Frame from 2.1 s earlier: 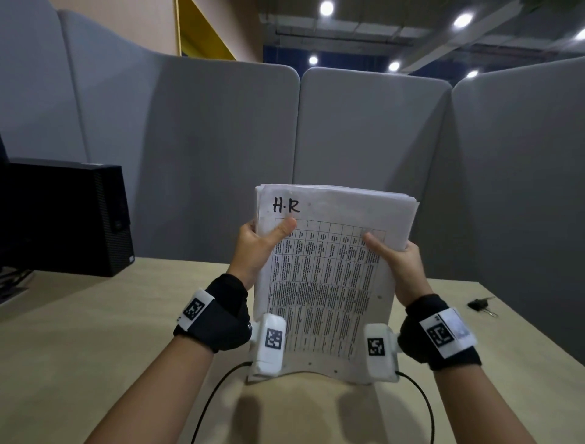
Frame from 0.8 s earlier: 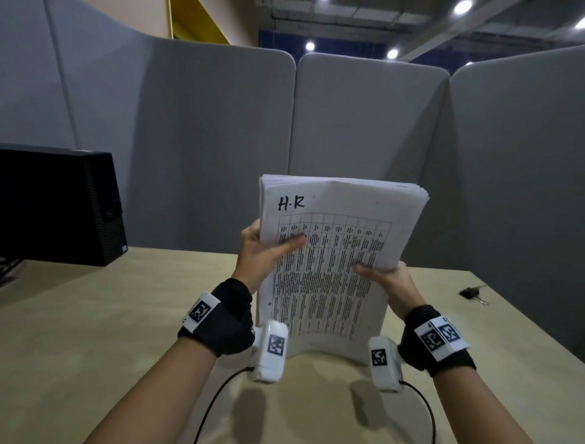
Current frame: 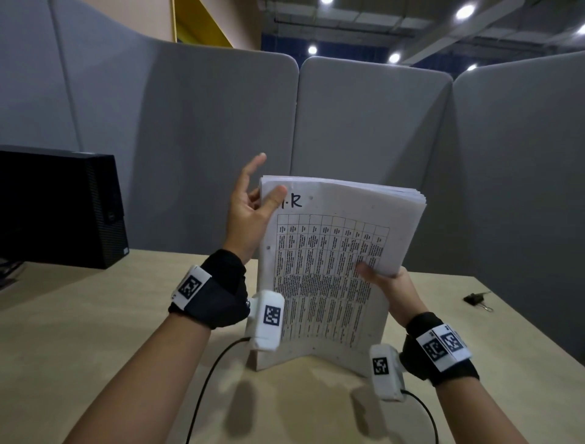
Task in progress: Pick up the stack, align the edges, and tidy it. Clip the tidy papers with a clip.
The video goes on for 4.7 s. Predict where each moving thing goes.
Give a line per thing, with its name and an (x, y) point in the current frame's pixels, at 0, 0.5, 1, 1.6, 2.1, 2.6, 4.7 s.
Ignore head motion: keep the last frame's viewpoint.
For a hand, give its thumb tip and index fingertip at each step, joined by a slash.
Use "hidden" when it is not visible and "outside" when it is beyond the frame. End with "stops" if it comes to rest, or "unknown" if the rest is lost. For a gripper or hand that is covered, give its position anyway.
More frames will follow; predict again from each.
stack of printed papers marked H.R: (329, 273) (330, 275) (330, 271) (333, 271) (335, 272) (339, 271) (354, 342)
left hand: (282, 188)/(263, 157) (288, 182)/(289, 184) (300, 234)/(290, 230) (304, 246)/(302, 235) (304, 251)/(298, 235) (308, 245)/(303, 237) (332, 273)/(333, 272)
right hand: (354, 270)/(355, 253) (364, 266)/(354, 249) (358, 275)/(354, 256) (352, 283)/(355, 263) (355, 289)/(360, 268) (356, 281)/(362, 265) (456, 297)/(458, 296)

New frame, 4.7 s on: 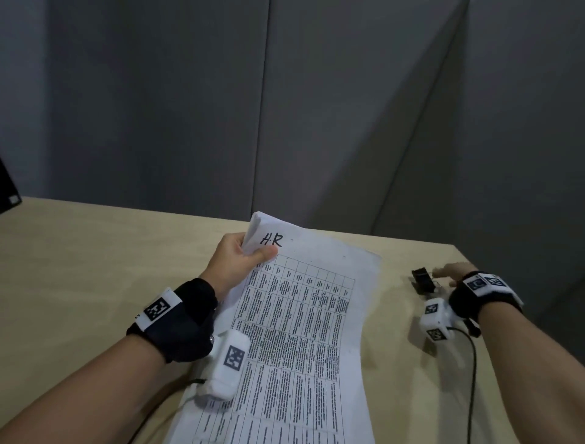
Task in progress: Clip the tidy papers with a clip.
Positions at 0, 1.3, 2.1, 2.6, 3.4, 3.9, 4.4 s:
stack of printed papers marked H.R: (294, 343) (287, 355) (280, 365) (277, 364) (292, 367) stops
black binder clip: (423, 280) (328, 201) (323, 206) (323, 218) (332, 197) (321, 209) (314, 218)
left hand: (276, 248)/(276, 247) (282, 245)/(280, 245) (289, 242)/(289, 243) (293, 251)/(295, 247) (291, 239)/(292, 238) (294, 239)/(294, 238) (294, 238)/(296, 233)
right hand: (433, 274)/(435, 272) (370, 135)/(331, 183) (399, 143)/(360, 192) (372, 132)/(354, 186) (408, 129)/(379, 173) (365, 116)/(358, 169) (322, 107)/(343, 169)

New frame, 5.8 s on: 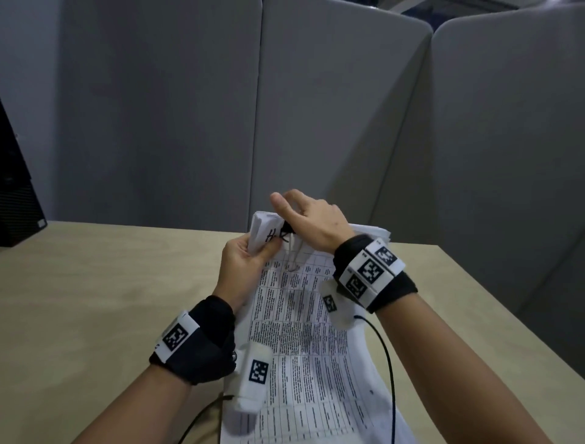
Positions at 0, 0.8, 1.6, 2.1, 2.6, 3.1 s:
stack of printed papers marked H.R: (303, 337) (268, 331) (271, 365) (239, 363) (126, 390) (10, 340)
black binder clip: (289, 230) (239, 258) (252, 274) (254, 271) (160, 278) (33, 249)
left hand: (280, 238)/(286, 234) (226, 261)/(228, 269) (226, 372)/(189, 354) (160, 370)/(146, 383) outside/(9, 429) outside
right hand: (271, 193)/(276, 212) (270, 248)/(274, 256) (286, 271)/(292, 282) (293, 290)/(305, 290) (229, 285)/(228, 292) (100, 289)/(124, 278)

